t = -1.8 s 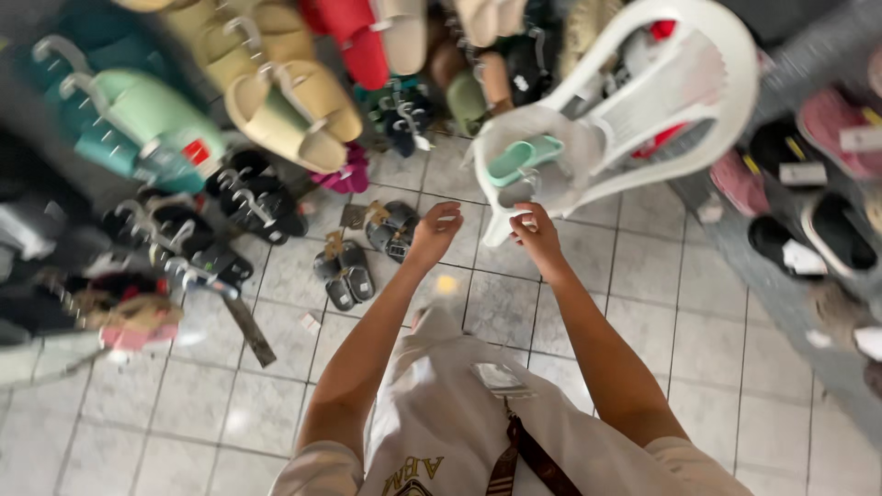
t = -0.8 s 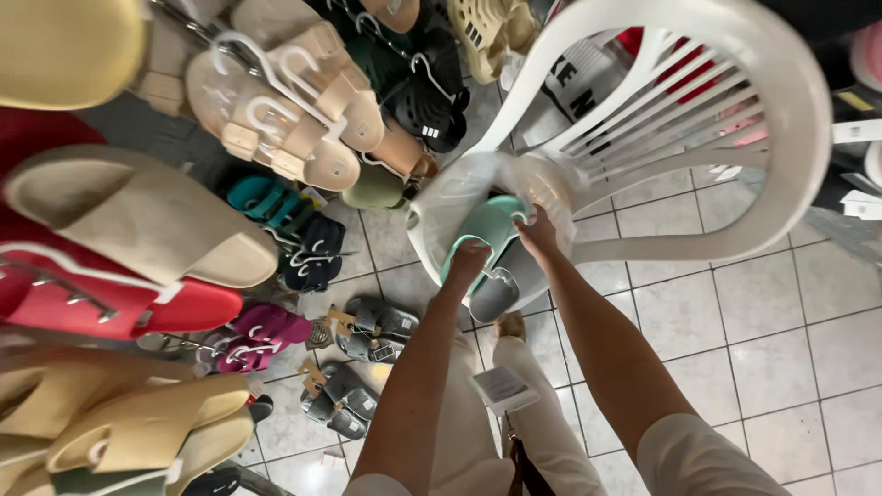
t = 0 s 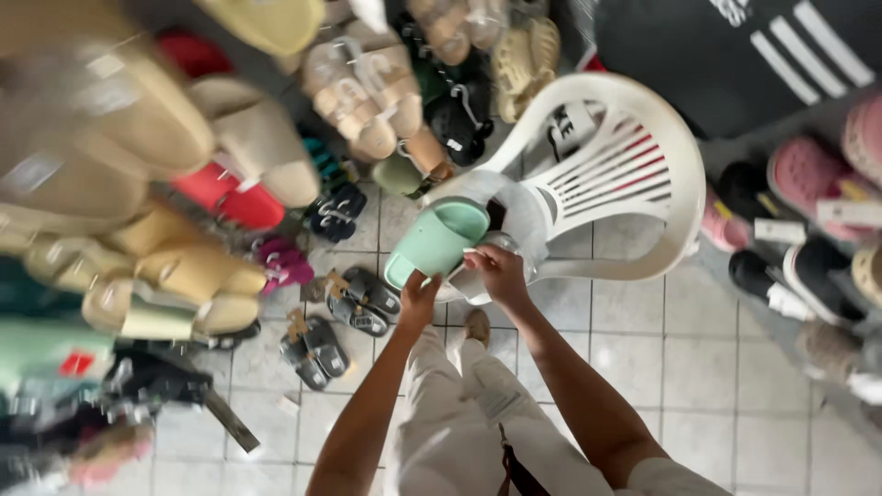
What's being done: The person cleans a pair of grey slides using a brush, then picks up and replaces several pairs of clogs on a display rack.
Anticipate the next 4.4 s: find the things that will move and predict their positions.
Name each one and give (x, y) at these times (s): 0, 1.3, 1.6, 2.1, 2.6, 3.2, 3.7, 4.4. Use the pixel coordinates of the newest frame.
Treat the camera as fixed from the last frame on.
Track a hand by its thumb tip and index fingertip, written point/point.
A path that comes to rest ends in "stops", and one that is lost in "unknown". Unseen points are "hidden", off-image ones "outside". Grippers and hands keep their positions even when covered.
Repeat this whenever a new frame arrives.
mint and grey slides on a white hanger: (448, 248) outside outside outside outside outside (1, 444) outside
left hand: (443, 278)/(436, 263) outside outside (55, 488)/(86, 476) (39, 461)/(73, 444) (32, 452)/(58, 432) (47, 452)/(66, 428) (26, 444)/(60, 425)
right hand: (469, 259)/(466, 263) outside outside outside outside outside (34, 431)/(32, 380) (29, 417)/(4, 362)

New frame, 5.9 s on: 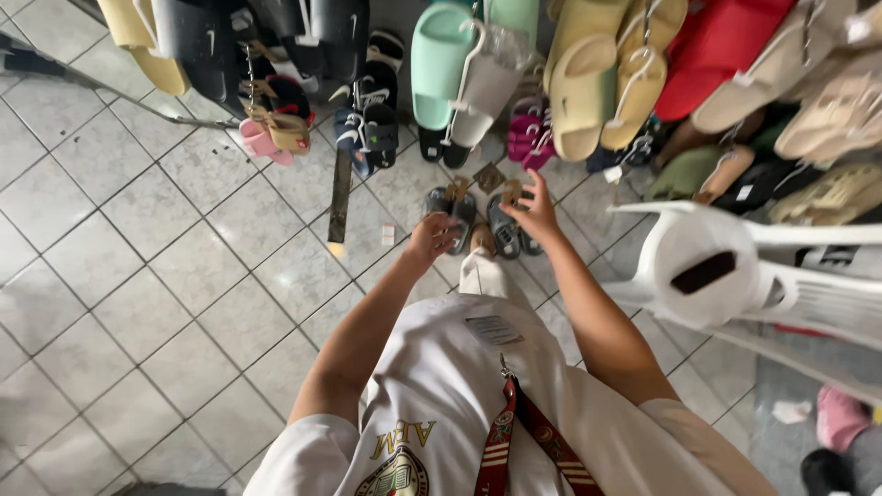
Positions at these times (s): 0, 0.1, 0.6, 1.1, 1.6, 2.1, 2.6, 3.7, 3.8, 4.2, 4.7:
grey slides on a cardboard hanger: (449, 211) (449, 211) (449, 211) (449, 211) (449, 211) (449, 211) (449, 211) (449, 211) (449, 211) (442, 222) (437, 226)
left hand: (448, 219)/(452, 217) (434, 240)/(437, 238) (432, 312)/(440, 304) (492, 338)/(475, 303) (508, 329)/(489, 293) (471, 276)/(459, 248) (422, 202)/(421, 183) (443, 181)/(436, 180) (442, 189)/(437, 190) (447, 198)/(445, 200) (448, 201)/(442, 190)
right hand: (495, 208)/(532, 169) (493, 221)/(529, 190) (494, 316)/(509, 292) (502, 330)/(524, 292) (517, 324)/(539, 283) (479, 267)/(501, 229) (449, 207)/(471, 180) (458, 190)/(470, 185) (455, 193)/(468, 187) (443, 194)/(466, 183) (446, 208)/(455, 213)

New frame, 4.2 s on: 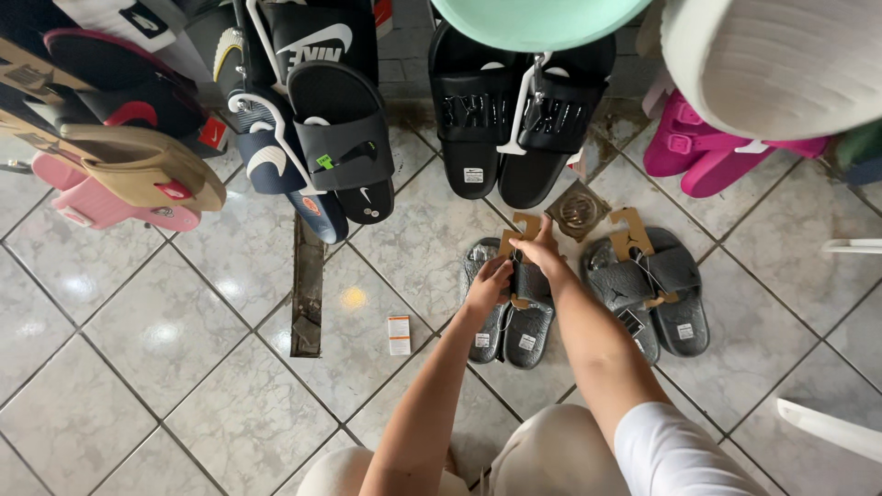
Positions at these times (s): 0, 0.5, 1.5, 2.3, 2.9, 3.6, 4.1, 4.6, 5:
grey slides on a cardboard hanger: (510, 300) (505, 318) hidden hidden hidden hidden hidden hidden hidden
left hand: (520, 254)/(511, 254) (524, 261)/(505, 236) unknown
right hand: (503, 241)/(544, 212) (518, 276)/(540, 285) unknown

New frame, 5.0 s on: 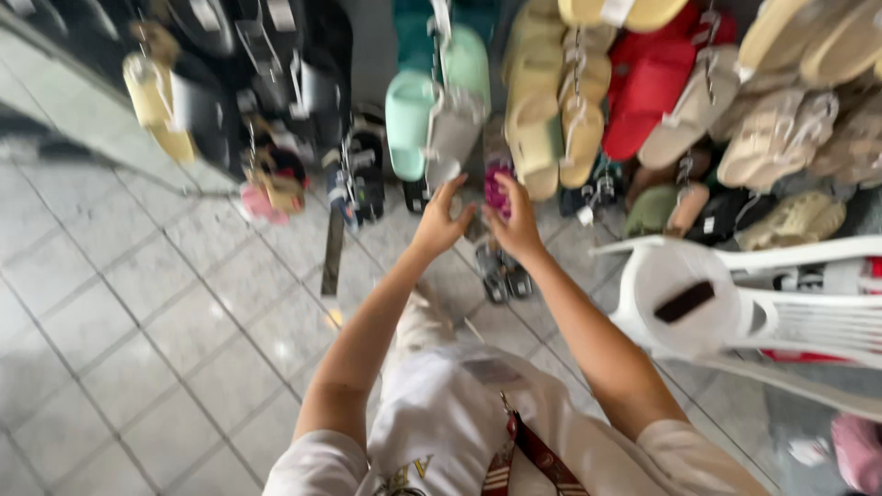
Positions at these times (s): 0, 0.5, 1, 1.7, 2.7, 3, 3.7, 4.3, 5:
grey slides on a cardboard hanger: (502, 270) (502, 270) (502, 270) (502, 270) (502, 270) (502, 270) (498, 262) (503, 265) (509, 229)
left hand: (480, 208)/(472, 175) (502, 331)/(495, 295) (499, 407)/(492, 370) (568, 289)/(557, 269) (525, 262)/(518, 257) (513, 250)/(505, 251) (499, 257)/(493, 264) (495, 258)/(494, 274) (495, 246)/(491, 238)
right hand: (480, 207)/(494, 175) (505, 324)/(530, 289) (519, 392)/(542, 364) (575, 271)/(581, 256) (552, 251)/(557, 243) (521, 243)/(526, 236) (502, 245)/(508, 236) (503, 260)/(512, 255) (515, 241)/(528, 238)

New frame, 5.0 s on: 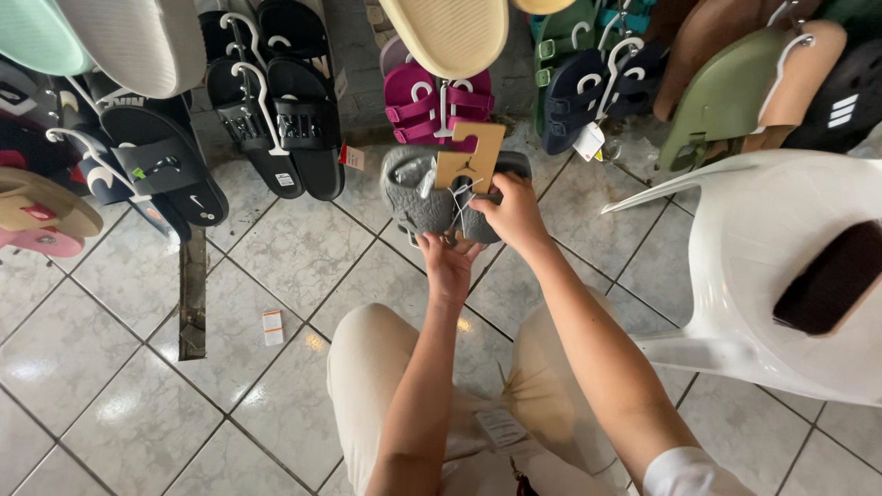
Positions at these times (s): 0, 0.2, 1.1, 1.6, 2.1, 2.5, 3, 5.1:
grey slides on a cardboard hanger: (455, 193) (467, 167) (476, 195) (480, 228) (277, 259) (87, 256) hidden hidden
wooden brush with dark bristles: (831, 278) (831, 278) (845, 260) (799, 257) outside outside hidden hidden
left hand: (424, 229)/(418, 215) (440, 207)/(433, 186) (434, 215)/(467, 200) (416, 252)/(458, 241) outside/(188, 374) unknown
right hand: (462, 212)/(486, 200) (480, 197)/(502, 185) (810, 247)/outside (780, 264)/(854, 243) unknown

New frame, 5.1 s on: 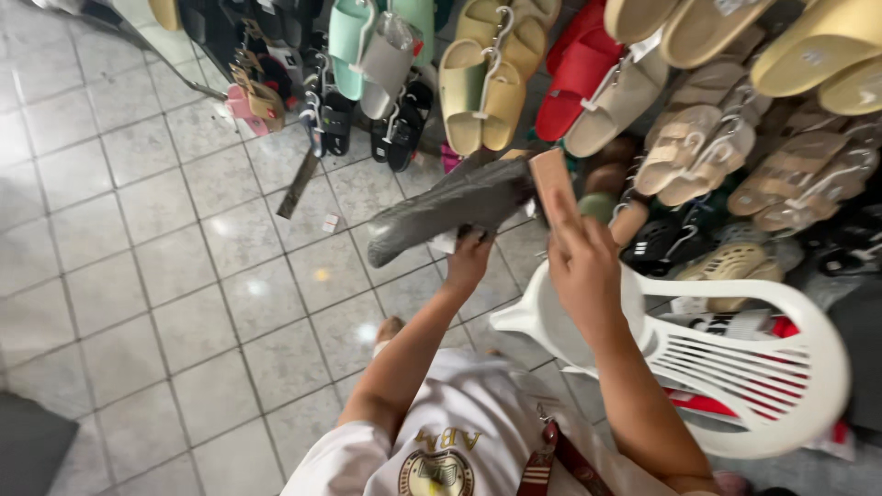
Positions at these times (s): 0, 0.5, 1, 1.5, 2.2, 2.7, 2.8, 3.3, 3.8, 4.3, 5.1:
grey slides on a cardboard hanger: (452, 209) (390, 186) (384, 199) (377, 199) (365, 194) (377, 215) (361, 266) (372, 225) stops
wooden brush with dark bristles: (555, 204) (370, 221) (439, 155) (416, 201) (386, 237) (432, 110) (366, 203) (391, 174) (468, 184) (425, 219) (408, 205)
left hand: (478, 227)/(489, 230) (401, 198)/(404, 196) (374, 217)/(377, 207) (387, 205)/(394, 193) (369, 219)/(369, 235) (370, 245)/(370, 253) (365, 241)/(361, 250) (378, 238)/(372, 249) (374, 255)/(364, 258) (383, 266)/(379, 268) (372, 258)/(368, 264)
right hand: (544, 253)/(535, 217) (387, 246)/(367, 219) (419, 210)/(415, 191) (413, 239)/(413, 221) (396, 251)/(396, 199) (419, 164)/(416, 121) (366, 190)/(369, 158) (401, 192)/(404, 173) (450, 208)/(456, 183) (422, 221)/(425, 183) (408, 207)/(413, 169)

